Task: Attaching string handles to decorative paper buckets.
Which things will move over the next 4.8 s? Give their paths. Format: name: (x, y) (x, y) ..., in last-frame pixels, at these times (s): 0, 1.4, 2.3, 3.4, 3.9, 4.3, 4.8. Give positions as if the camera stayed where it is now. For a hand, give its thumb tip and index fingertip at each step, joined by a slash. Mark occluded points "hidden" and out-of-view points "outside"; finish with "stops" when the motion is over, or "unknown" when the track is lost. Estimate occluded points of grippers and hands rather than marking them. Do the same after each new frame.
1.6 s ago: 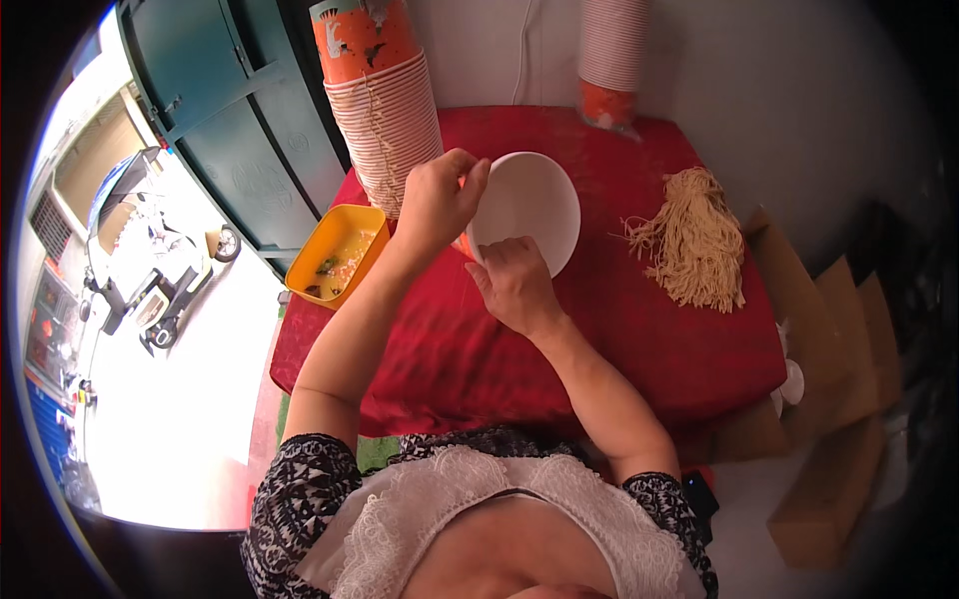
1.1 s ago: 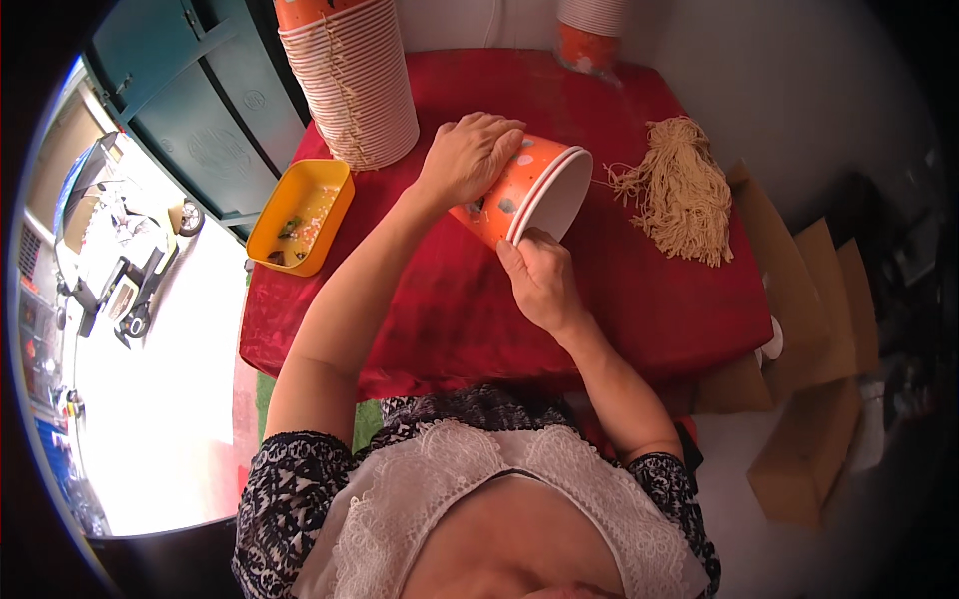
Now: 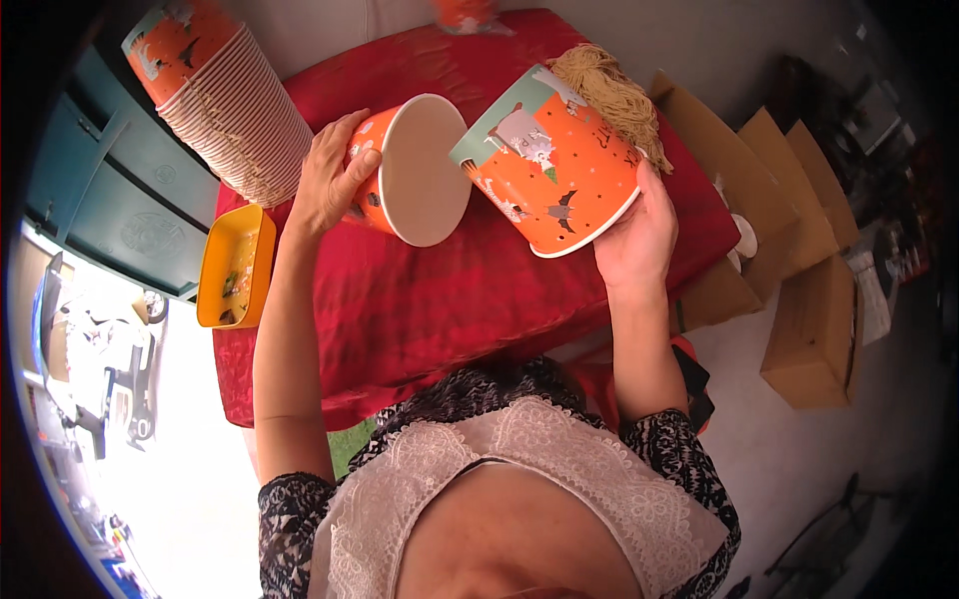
orange Halloween paper bucket: (402, 171) (357, 200) (367, 152) (379, 166) (372, 170) (370, 174) (348, 180)
orange Halloween paper bucket: (551, 162) (435, 80) (427, 76) stops
left hand: (378, 151)/(362, 113) (286, 200)/(310, 197) (312, 172)/(317, 176) (317, 179)/(324, 188) (310, 177)/(317, 190) (313, 183)/(317, 196) (292, 191)/(301, 200)
right hand: (647, 163)/(614, 140) (446, 62)/(448, 53) (387, 173)/(395, 184) (448, 153)/(421, 164) (444, 152)/(410, 167) (442, 165)/(411, 196) (431, 162)/(397, 200)

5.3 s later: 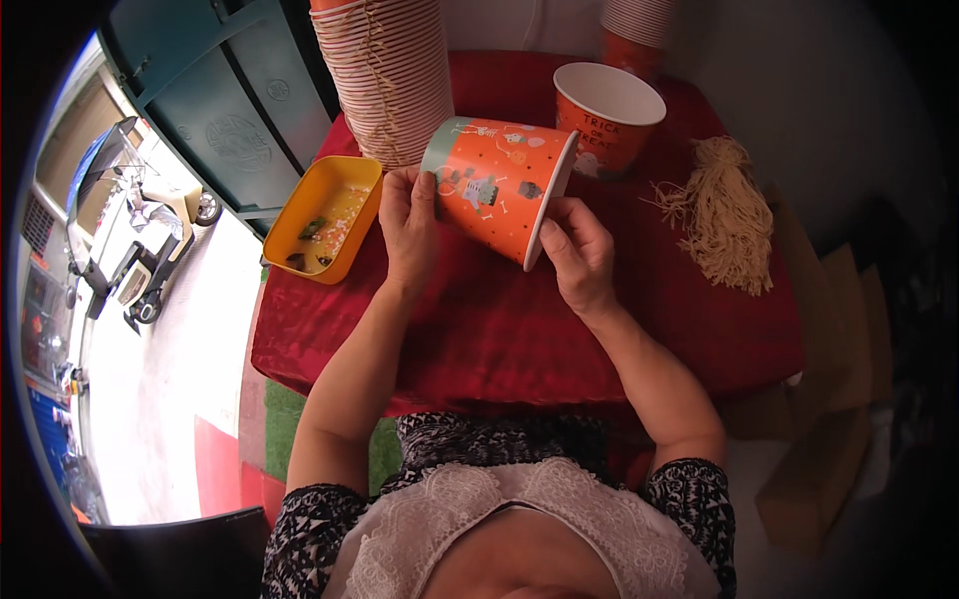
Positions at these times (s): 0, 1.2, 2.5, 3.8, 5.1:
left hand: (425, 170)/(428, 179) (440, 177)/(439, 177) (514, 244)/(499, 232) (506, 252)/(495, 238) (488, 248)/(489, 231)
right hand: (550, 219)/(536, 214) (543, 223)/(543, 205) (518, 244)/(522, 233) (511, 250)/(514, 239) (507, 244)/(511, 234)

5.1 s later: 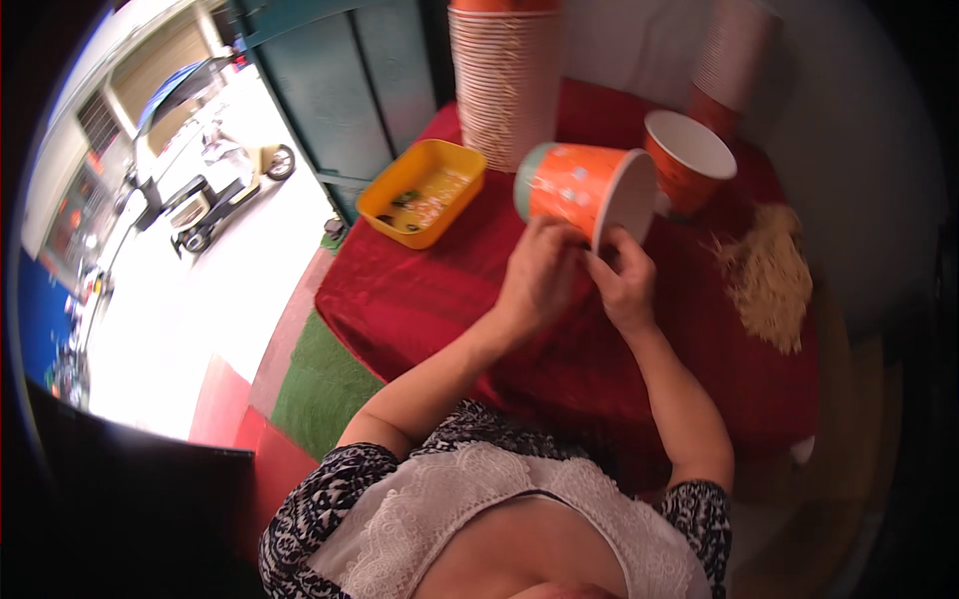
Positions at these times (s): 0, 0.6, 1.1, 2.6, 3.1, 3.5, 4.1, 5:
left hand: (570, 252)/(577, 235) (578, 252)/(576, 238) (574, 251)/(569, 240) (515, 158)/(505, 162) (506, 175)/(509, 172) (506, 182)/(509, 181) (499, 173)/(505, 165) (596, 294)/(596, 279)
right hand: (587, 252)/(592, 245) (585, 258)/(590, 249) (581, 260)/(588, 255) (632, 240)/(635, 233) (741, 236)/(738, 225) (717, 246)/(715, 240) (638, 268)/(646, 267) (638, 275)/(638, 281)

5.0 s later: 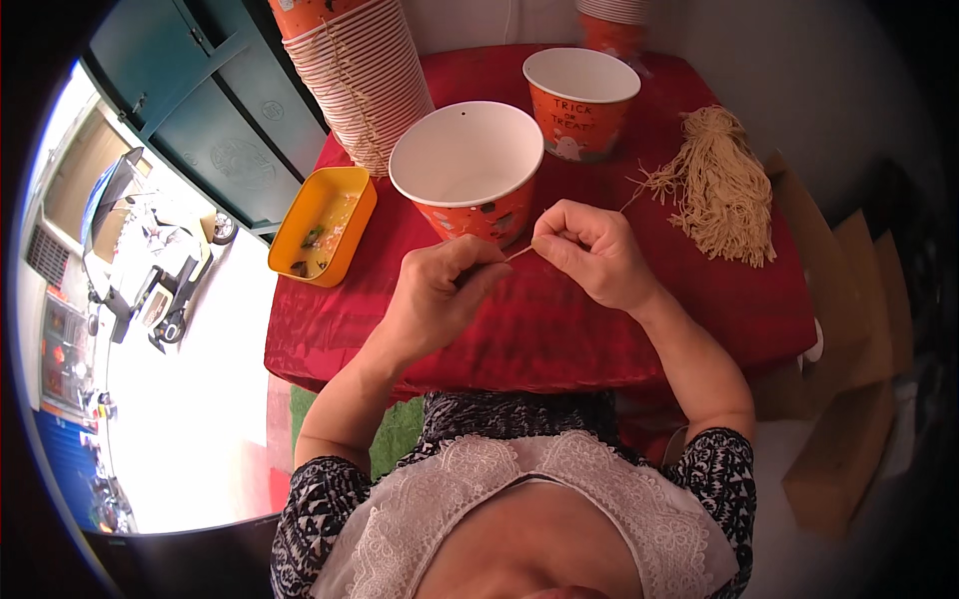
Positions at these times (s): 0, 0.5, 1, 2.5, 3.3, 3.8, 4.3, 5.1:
orange Halloween paper bucket: (468, 174) (468, 174) (468, 174) (478, 207) (477, 208) (481, 208) (481, 202) (472, 183)
beige string: (521, 252) (591, 253) (600, 254) (609, 228) (608, 230) (609, 228) (621, 213) (625, 208)
left hand: (503, 279)/(497, 263) (505, 310)/(497, 299) (461, 259)/(453, 255) (508, 234)/(530, 227) (514, 239)/(531, 233) (518, 245)/(522, 241) (529, 265)/(520, 266) (514, 235)/(509, 237)
right hand: (541, 244)/(544, 250) (515, 313)/(521, 311) (529, 305)/(532, 308) (546, 263)/(553, 276) (540, 261)/(547, 269) (537, 252)/(542, 260) (552, 238)/(547, 278) (537, 207)/(557, 218)

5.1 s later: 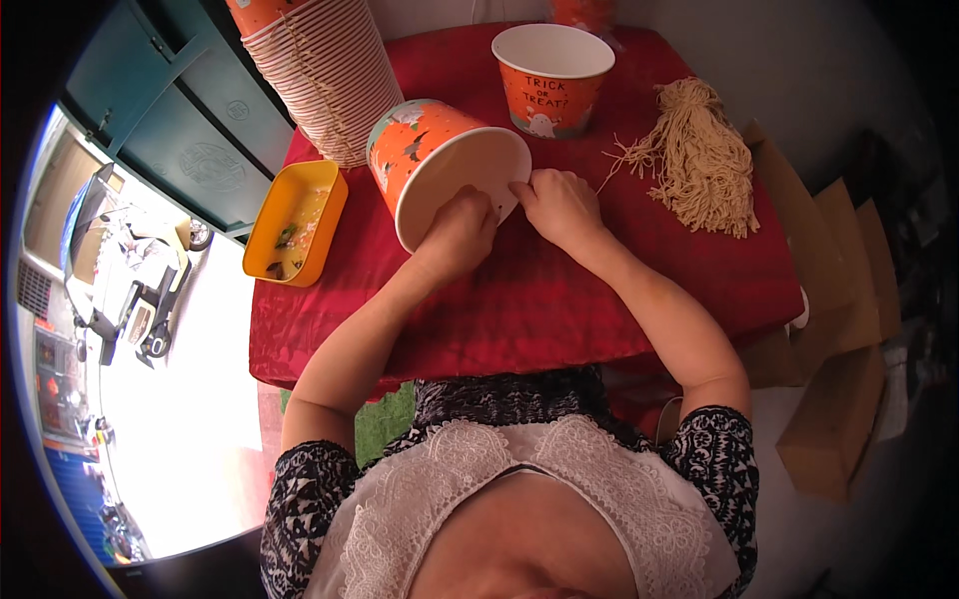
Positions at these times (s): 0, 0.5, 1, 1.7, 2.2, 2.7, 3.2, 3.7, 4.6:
beige string: (602, 184) (602, 188) (603, 183) (603, 183) (600, 191) (599, 190) (493, 273) (539, 319) (542, 319)
left hand: (490, 218)/(485, 221) (507, 204)/(506, 212) (512, 222)/(509, 213) (510, 209)/(506, 211) (509, 210)/(503, 212) (509, 203)/(504, 208) (506, 216)/(503, 214) stops
right hand: (511, 188)/(533, 198) (517, 194)/(538, 207) (527, 204)/(526, 208) (535, 204)/(524, 192) (520, 203)/(513, 194) (522, 203)/(521, 205) (489, 330)/(504, 319) (526, 194)/(527, 189) (517, 208)/(517, 205)

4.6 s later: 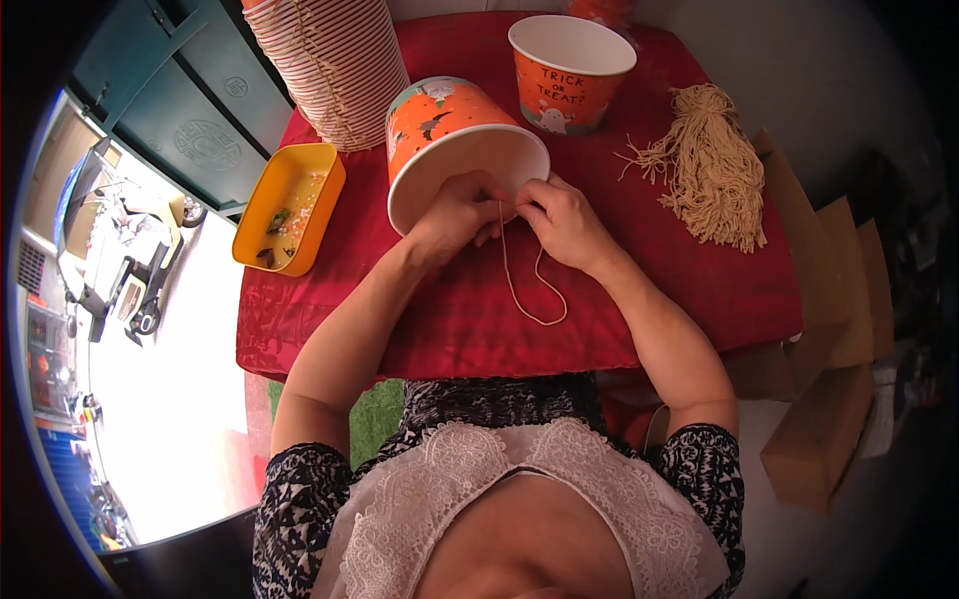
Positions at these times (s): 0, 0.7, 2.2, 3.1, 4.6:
orange Halloween paper bucket: (462, 153) (462, 152) (464, 154) (455, 154) (440, 155)
right hand: (522, 205)/(522, 202) (519, 197)/(514, 190) (523, 211)/(518, 203) (533, 224)/(520, 213) (555, 175)/(554, 168)

